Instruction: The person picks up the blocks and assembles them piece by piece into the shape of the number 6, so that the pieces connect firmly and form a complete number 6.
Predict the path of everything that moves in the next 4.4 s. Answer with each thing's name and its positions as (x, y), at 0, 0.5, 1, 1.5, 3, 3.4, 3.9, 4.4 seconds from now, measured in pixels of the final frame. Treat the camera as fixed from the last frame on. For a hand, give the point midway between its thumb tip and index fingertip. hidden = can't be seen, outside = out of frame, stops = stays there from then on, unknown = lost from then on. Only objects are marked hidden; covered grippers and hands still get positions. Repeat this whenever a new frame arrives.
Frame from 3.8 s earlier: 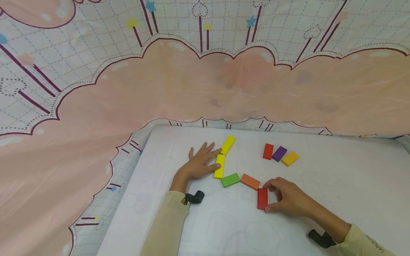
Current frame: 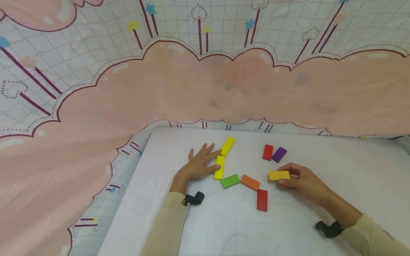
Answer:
golden yellow block: (279, 176) (272, 186) (263, 193) (259, 194) (249, 216) stops
right hand: (272, 177) (263, 184) (257, 195) (255, 197) (246, 217) (248, 212) stops

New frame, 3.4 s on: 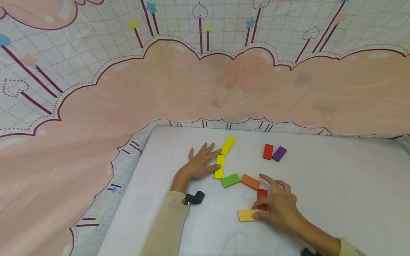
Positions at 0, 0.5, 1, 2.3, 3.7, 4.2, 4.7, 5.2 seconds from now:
purple block: (279, 154) (279, 154) (279, 154) (279, 154) (279, 153) (279, 157) (268, 165) (253, 175)
right hand: (248, 211) (249, 212) (248, 212) (256, 184) (275, 151) (274, 151) (261, 159) (247, 169)

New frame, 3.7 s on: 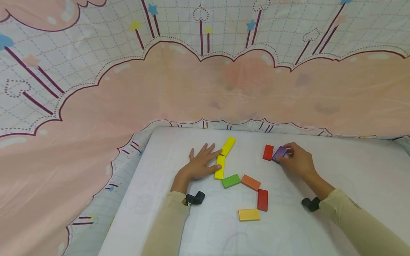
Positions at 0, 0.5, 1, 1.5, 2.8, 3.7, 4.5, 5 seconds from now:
purple block: (280, 154) (280, 159) (268, 166) (254, 177) (226, 205) stops
right hand: (276, 153) (275, 153) (262, 161) (247, 171) (219, 199) (221, 202) stops

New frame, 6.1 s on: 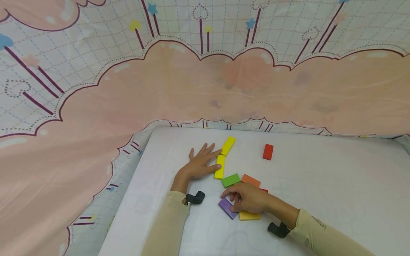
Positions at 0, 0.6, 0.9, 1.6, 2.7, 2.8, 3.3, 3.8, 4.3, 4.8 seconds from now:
red block: (268, 152) (268, 152) (268, 152) (268, 152) (267, 154) (267, 154) (265, 156) (247, 169) (234, 178) (222, 187)
right hand: (221, 204) (222, 194) (230, 179) (259, 152) (264, 153) (264, 154) (262, 153) (244, 165) (231, 174) (218, 183)

